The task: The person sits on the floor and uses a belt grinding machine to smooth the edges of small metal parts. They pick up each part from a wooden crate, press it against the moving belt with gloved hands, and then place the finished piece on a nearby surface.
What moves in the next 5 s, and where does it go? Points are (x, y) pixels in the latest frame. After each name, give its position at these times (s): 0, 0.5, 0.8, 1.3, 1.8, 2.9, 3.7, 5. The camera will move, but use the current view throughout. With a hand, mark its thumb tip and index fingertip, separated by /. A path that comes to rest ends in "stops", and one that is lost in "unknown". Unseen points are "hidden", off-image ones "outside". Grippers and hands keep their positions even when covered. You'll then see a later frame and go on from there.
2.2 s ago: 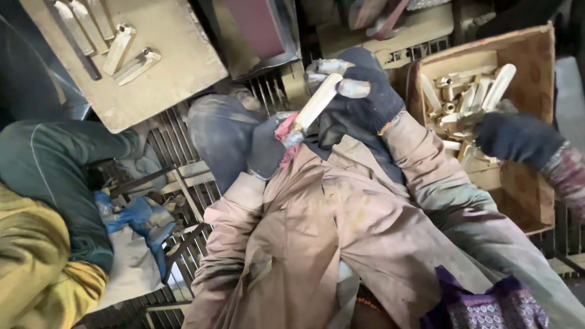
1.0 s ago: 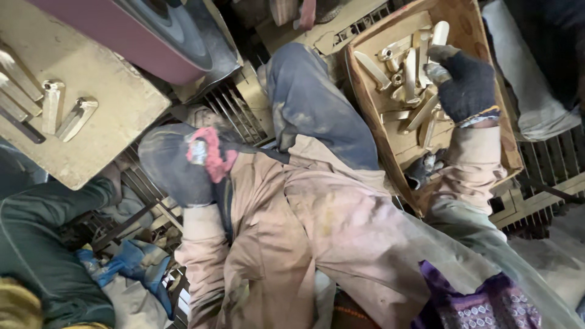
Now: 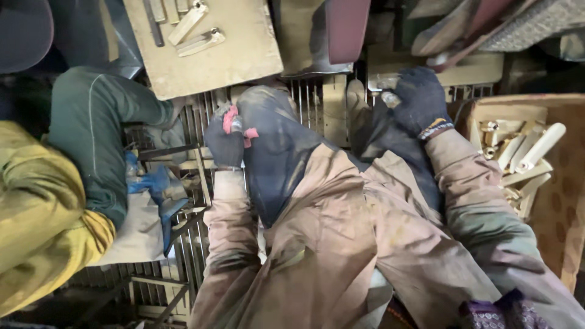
brass lever handle: (200, 43) (200, 43) (206, 39) (211, 48) (228, 111) (356, 138) (344, 125) (320, 62)
pink rag: (238, 125) (196, 60) (202, 44) (210, 63) (229, 138) (304, 153) (305, 150) (300, 85)
left hand: (239, 117)/(234, 107) (195, 60)/(192, 44) (199, 51)/(200, 44) (210, 63)/(207, 62) (225, 131)/(225, 122) (313, 156)/(316, 133) (310, 142)/(309, 124) (295, 72)/(298, 64)
right hand: (385, 98)/(394, 92) (384, 90)/(381, 81) (381, 87)/(377, 79) (382, 88)/(379, 81) (383, 90)/(381, 82) (376, 125)/(370, 121) (374, 125)/(359, 117) (343, 58)/(344, 63)

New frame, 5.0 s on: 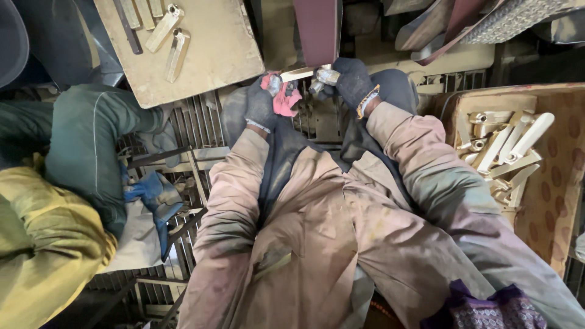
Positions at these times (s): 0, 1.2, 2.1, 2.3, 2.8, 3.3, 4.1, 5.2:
brass lever handle: (298, 74) (323, 67) (306, 91) (299, 80) (300, 77) (296, 76) (299, 74) (311, 73)
pink rag: (282, 96) (300, 90) (275, 117) (275, 105) (279, 99) (281, 96) (286, 95) (294, 95)
left hand: (275, 84)/(278, 74) (295, 74)/(296, 67) (270, 104)/(271, 93) (269, 87)/(269, 75) (271, 84)/(272, 78) (270, 77)/(275, 77) (277, 77)/(279, 72) (287, 77)/(286, 73)
right hand: (319, 72)/(321, 77) (341, 67)/(337, 69) (326, 106)/(322, 94) (319, 86)/(316, 82) (313, 82)/(313, 85) (313, 78)/(314, 82) (319, 77)/(319, 80) (329, 75)/(328, 76)

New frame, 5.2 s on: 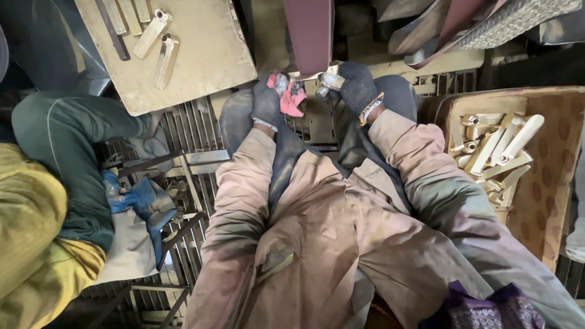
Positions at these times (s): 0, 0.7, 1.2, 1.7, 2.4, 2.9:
brass lever handle: (306, 75) (308, 73) (325, 101) (328, 78) (330, 67) (327, 67)
pink rag: (289, 97) (290, 96) (291, 127) (291, 106) (302, 94) (300, 93)
left hand: (282, 79)/(281, 75) (284, 78)/(284, 73) (290, 111)/(295, 97) (295, 90)/(297, 78) (303, 76)/(304, 63) (301, 76)/(303, 65)
right hand: (325, 76)/(323, 78) (326, 76)/(324, 77) (340, 110)/(342, 99) (344, 85)/(347, 87) (347, 68)/(343, 71) (347, 70)/(342, 66)

